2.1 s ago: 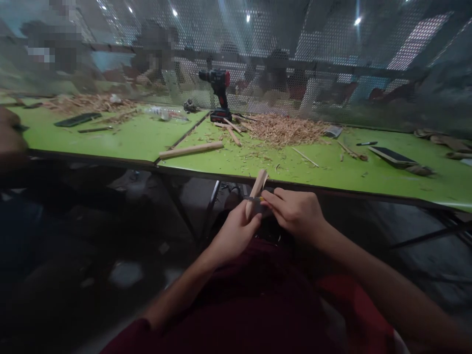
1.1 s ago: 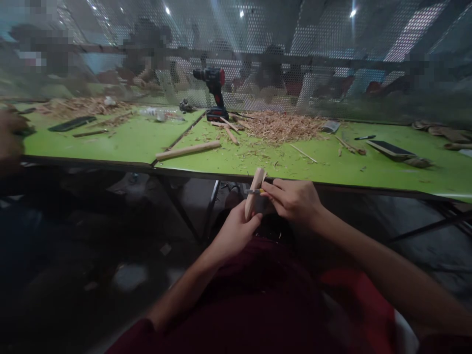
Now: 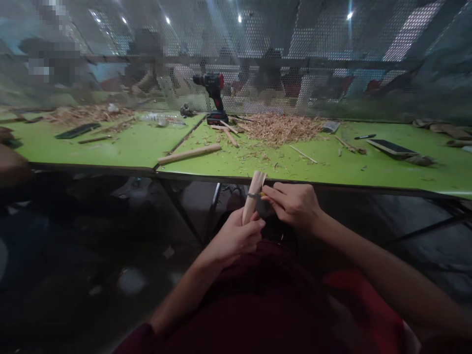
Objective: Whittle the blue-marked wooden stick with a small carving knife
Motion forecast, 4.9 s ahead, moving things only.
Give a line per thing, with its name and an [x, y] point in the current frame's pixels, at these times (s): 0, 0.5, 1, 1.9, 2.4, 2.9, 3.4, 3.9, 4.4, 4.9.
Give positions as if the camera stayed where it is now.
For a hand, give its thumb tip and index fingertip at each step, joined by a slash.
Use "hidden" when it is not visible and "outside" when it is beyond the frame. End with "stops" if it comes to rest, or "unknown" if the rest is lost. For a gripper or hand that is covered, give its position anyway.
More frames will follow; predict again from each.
whittled wooden stick: [251, 201] [250, 201] [253, 202] [243, 201] [251, 205] [260, 223] [240, 204] [223, 215] [245, 217] [250, 220]
small carving knife: [263, 197] [298, 151] [262, 204] [285, 150] [259, 211] [282, 153] [282, 175] [282, 199] [282, 225] [269, 233]
left hand: [271, 221]/[254, 219] [266, 223]/[249, 225] [271, 226]/[255, 224] [257, 223]/[242, 223] [257, 228]/[257, 222] [267, 252]/[251, 241] [237, 227]/[233, 227] [234, 231]/[226, 235] [262, 227]/[256, 227] [264, 231]/[260, 231]
right hand: [264, 198]/[261, 190] [295, 153]/[290, 155] [266, 206]/[261, 199] [282, 152]/[279, 150] [265, 211]/[260, 205] [284, 161]/[280, 160] [277, 231]/[269, 230] [280, 262]/[283, 265] [272, 231]/[272, 235] [275, 235]/[270, 238]

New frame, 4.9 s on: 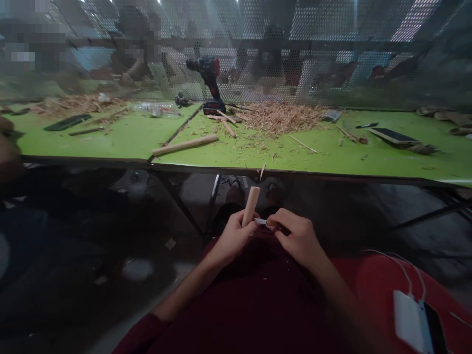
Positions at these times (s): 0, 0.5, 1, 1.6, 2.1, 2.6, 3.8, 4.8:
whittled wooden stick: [249, 210] [252, 215] stops
right hand: [274, 225]/[269, 228] [270, 224]/[271, 229] [267, 221]/[266, 225] [265, 222]/[265, 227] stops

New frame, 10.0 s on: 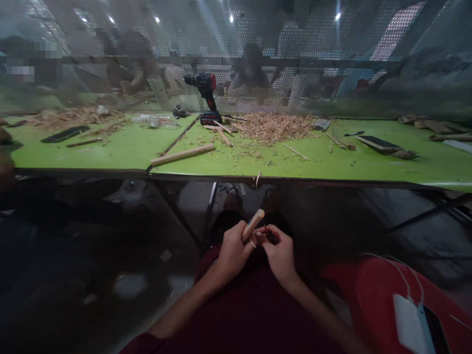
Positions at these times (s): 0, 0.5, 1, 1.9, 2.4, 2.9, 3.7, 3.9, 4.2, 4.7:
right hand: [256, 232]/[257, 236] [257, 230]/[257, 234] [256, 230]/[257, 234] [255, 232]/[254, 234] [257, 230]/[255, 234] [256, 232]/[255, 236] [256, 232]/[255, 235] [257, 231]/[256, 235] [256, 232]/[255, 237] [268, 222]/[266, 225]

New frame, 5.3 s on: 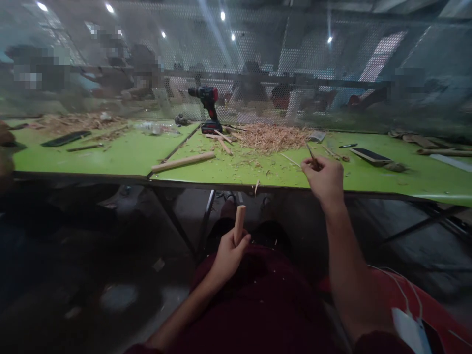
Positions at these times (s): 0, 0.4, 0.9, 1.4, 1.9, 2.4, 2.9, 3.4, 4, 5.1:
whittled wooden stick: [239, 228] [241, 244] [242, 247] [236, 239] [238, 236] [240, 243] [245, 255] [243, 241] [247, 253] [253, 263]
small carving knife: [313, 157] [259, 224] [257, 231] [252, 218] [279, 177] [256, 225] [281, 179] [258, 223] [296, 166] [282, 183]
left hand: [251, 234]/[248, 239] [253, 237]/[253, 247] [259, 253]/[250, 249] [255, 249]/[241, 246] [251, 234]/[241, 239] [251, 242]/[250, 243] [262, 262]/[247, 256] [265, 248]/[254, 241] [271, 268]/[252, 258] [273, 272]/[254, 261]
right hand: [302, 162]/[302, 164] [262, 229]/[255, 226] [262, 233]/[255, 230] [259, 217]/[255, 212] [280, 180]/[277, 178] [265, 225]/[256, 221] [283, 186]/[277, 188] [263, 226]/[259, 222] [295, 170]/[290, 172] [284, 190]/[279, 190]

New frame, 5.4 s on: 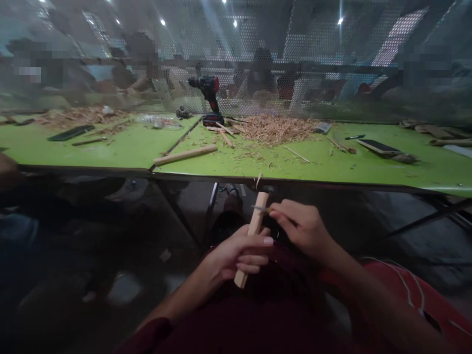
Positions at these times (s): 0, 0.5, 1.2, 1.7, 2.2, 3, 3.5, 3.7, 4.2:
whittled wooden stick: [251, 239] [248, 238] [247, 238] [228, 212] [245, 216] [249, 207] [252, 204] [250, 201] [250, 209]
small carving knife: [268, 210] [264, 211] [301, 165] [252, 228] [292, 195] [257, 217] [257, 216] [255, 211] [316, 144]
left hand: [272, 243]/[259, 237] [272, 249]/[253, 238] [270, 249]/[248, 242] [230, 195]/[237, 207] unknown
right hand: [275, 213]/[270, 211] [269, 213]/[266, 208] [300, 164]/[293, 167] [252, 227]/[249, 229] [276, 196]/[275, 203] [262, 220]/[254, 213] [264, 219]/[258, 210] [261, 214]/[257, 205] [313, 142]/[311, 145]

